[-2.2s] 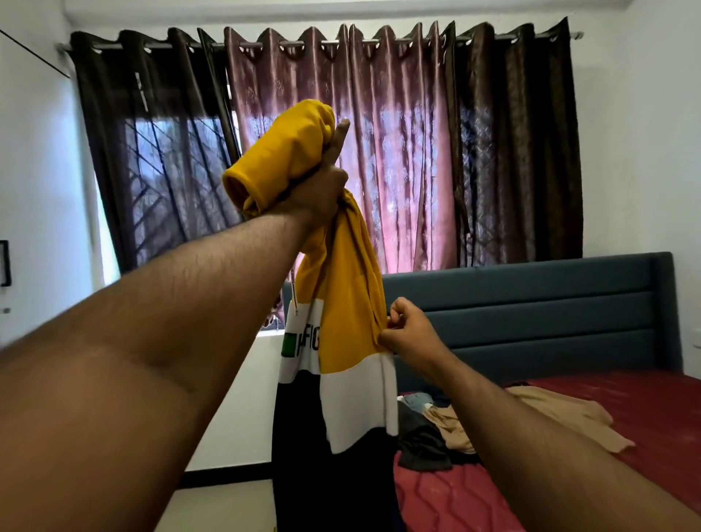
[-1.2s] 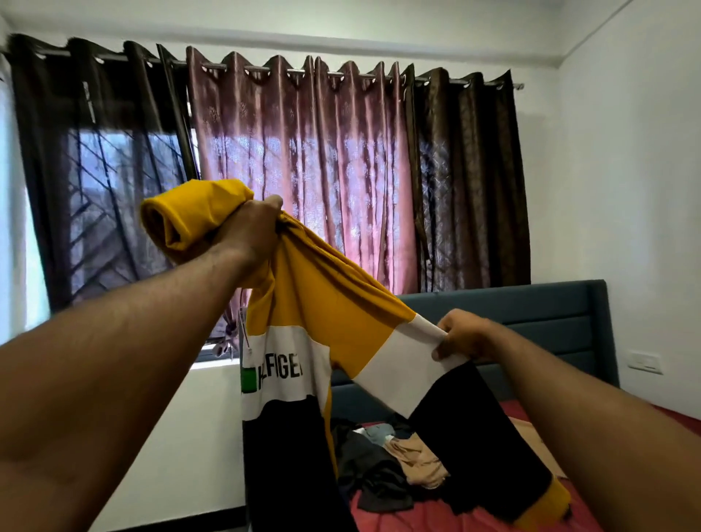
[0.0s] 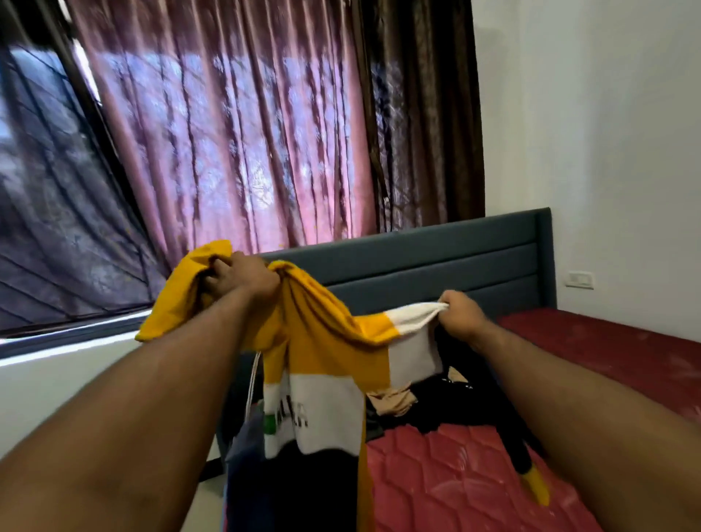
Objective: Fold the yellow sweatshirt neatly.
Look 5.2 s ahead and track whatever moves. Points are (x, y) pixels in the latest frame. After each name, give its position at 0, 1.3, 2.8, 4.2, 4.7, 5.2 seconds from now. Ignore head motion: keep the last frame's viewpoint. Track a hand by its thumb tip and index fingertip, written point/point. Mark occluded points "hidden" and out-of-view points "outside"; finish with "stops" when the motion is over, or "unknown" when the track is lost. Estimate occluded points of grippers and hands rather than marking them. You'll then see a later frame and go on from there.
yellow, white and navy hooded sweatshirt: (312, 384) outside outside outside outside outside
left hand: (272, 264)/(254, 263) outside outside (420, 466)/(413, 475) (406, 463)/(409, 468) (431, 452)/(435, 454)
right hand: (442, 313)/(437, 313) outside outside (449, 469)/(448, 464) (437, 429)/(440, 429) (441, 455)/(441, 438)

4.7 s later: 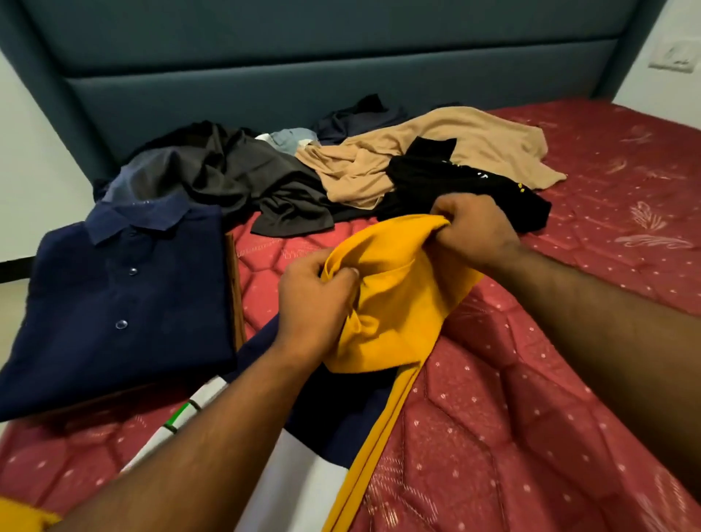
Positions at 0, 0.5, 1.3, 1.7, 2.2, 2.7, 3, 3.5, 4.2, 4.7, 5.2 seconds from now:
yellow, white and navy hooded sweatshirt: (334, 411) (368, 390) (343, 386) (302, 357) (302, 370) (244, 482) outside outside (279, 443) (317, 445) (292, 405)
left hand: (354, 274)/(357, 283) (403, 259)/(408, 263) (401, 180)/(392, 172) (431, 309)/(416, 292) (469, 336)/(441, 285) (483, 426)/(459, 353) outside outside (226, 451)/(225, 429) (282, 423)/(272, 376) (360, 483)/(345, 392)
right hand: (426, 225)/(431, 225) (416, 264)/(419, 242) (430, 271)/(451, 267) (460, 226)/(456, 263) (460, 279)/(457, 260) (507, 419)/(499, 393) outside outside (387, 300)/(402, 313) (354, 267)/(378, 279) (386, 234)/(398, 221)

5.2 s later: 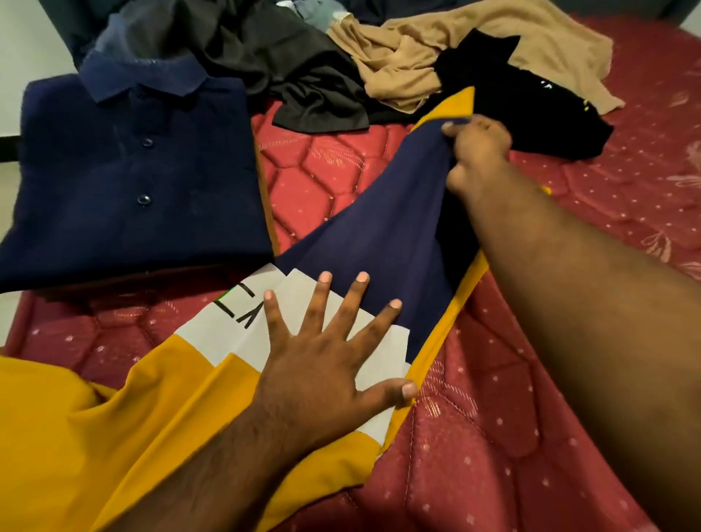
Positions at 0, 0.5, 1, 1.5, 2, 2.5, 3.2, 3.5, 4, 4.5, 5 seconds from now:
yellow, white and navy hooded sweatshirt: (329, 307) (331, 305) (320, 310) (478, 349) (469, 363) (470, 371) (470, 434) (629, 498) (549, 370) (508, 372) (380, 394)
left hand: (415, 378)/(397, 295) (417, 374)/(404, 291) (460, 327)/(448, 257) (600, 408)/(643, 350) (368, 521)/(339, 413) (5, 512)/outside outside (604, 340)/(586, 319) (466, 446)/(405, 355) (364, 368)/(336, 360) (126, 461)/(117, 463)
right hand: (439, 137)/(456, 122) (481, 166)/(518, 140) (496, 180)/(509, 186) outside (541, 382)/(540, 335) outside/(356, 400) (300, 418)/(308, 366) (649, 256)/(523, 281) (553, 343)/(556, 317) (533, 322)/(538, 286) (383, 493)/(364, 380)

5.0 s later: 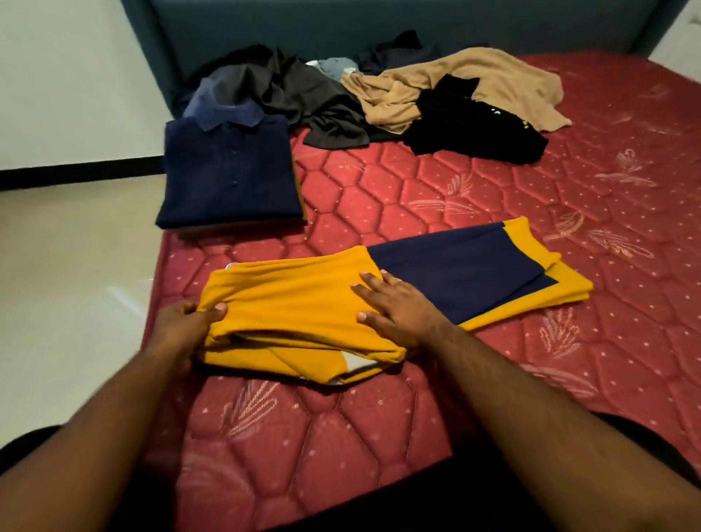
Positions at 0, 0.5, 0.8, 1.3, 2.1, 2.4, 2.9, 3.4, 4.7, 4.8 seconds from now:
yellow, white and navy hooded sweatshirt: (367, 302) (337, 307) (365, 310) (457, 290) (461, 272) (456, 269) (430, 284) (420, 277) (291, 298) (290, 311)
left hand: (226, 310)/(220, 315) (192, 303)/(204, 314) (278, 241)/(279, 247) (465, 250)/(467, 234) (489, 289)/(458, 252) (477, 285)/(456, 254) (378, 278)/(374, 280) (412, 247)/(386, 267) (245, 296)/(251, 300) (245, 311)/(248, 308)
right hand: (357, 315)/(355, 284) (323, 369)/(317, 329) (399, 243)/(372, 269) (497, 259)/(505, 262) (523, 239)/(532, 259) (516, 241)/(522, 250) (446, 237)/(461, 203) (375, 369)/(371, 313) (336, 311)/(324, 302) (319, 319)/(323, 305)

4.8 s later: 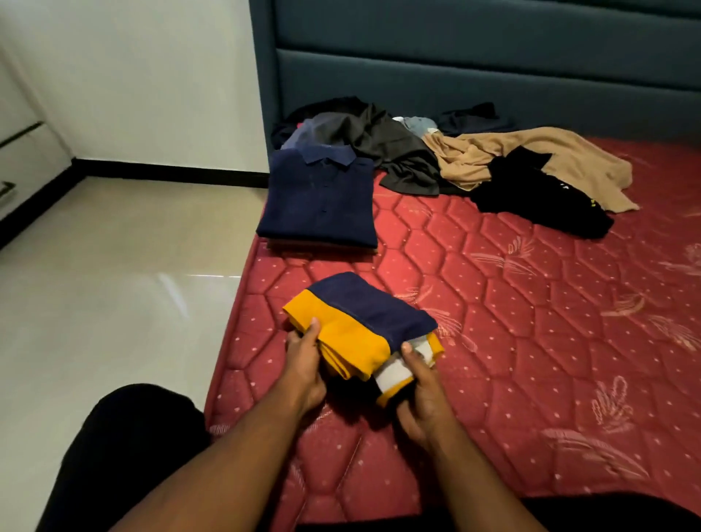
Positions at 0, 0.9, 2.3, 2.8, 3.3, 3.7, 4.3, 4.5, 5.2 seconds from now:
yellow, white and navy hooded sweatshirt: (359, 329) (326, 311) (318, 262) (325, 290) (320, 301) (319, 293) (308, 294) (310, 294) (303, 294)
left hand: (318, 320)/(318, 319) (295, 303)/(267, 290) (290, 230)/(282, 238) (287, 250)/(273, 255) (264, 259)/(262, 266) (292, 245)/(279, 222) (334, 284)/(323, 252) (341, 293)/(314, 249) (360, 287)/(335, 247)
right hand: (395, 340)/(388, 330) (383, 319)/(377, 303) (340, 276)/(349, 249) (366, 256)/(355, 260) (358, 254)/(359, 261) (343, 245)/(341, 233) (358, 312)/(369, 291) (367, 309)/(367, 300) (392, 302)/(373, 290)

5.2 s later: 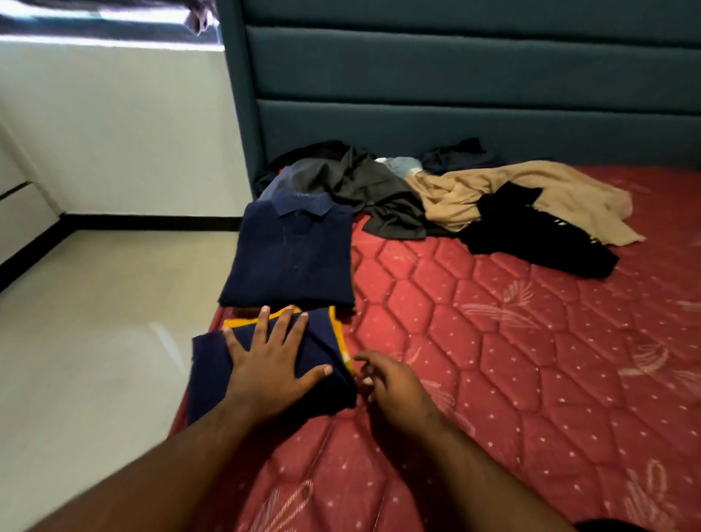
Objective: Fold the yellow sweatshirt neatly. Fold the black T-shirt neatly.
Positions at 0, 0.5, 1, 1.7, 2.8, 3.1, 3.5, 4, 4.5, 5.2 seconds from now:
yellow, white and navy hooded sweatshirt: (276, 362) (272, 346) stops
black T-shirt with printed lettering: (533, 235) (533, 235) (531, 249) (414, 422) (402, 429) (406, 434) (385, 454) (377, 481) (386, 436) (370, 419)
left hand: (331, 363)/(305, 312) (455, 281)/(446, 256) (450, 288)/(440, 257) (331, 521)/(341, 477) outside/(284, 448) (287, 493)/(294, 470) (243, 457)/(250, 445) (242, 488)/(220, 497) (255, 449)/(236, 442) (271, 442)/(259, 454)
right hand: (372, 377)/(349, 363) (498, 308)/(488, 301) (493, 293)/(490, 287) (459, 447)/(452, 420) (433, 481)/(424, 470) outside/(465, 489) outside/(416, 511) (466, 477)/(463, 493) (446, 424)/(449, 433) (397, 427)/(415, 429)

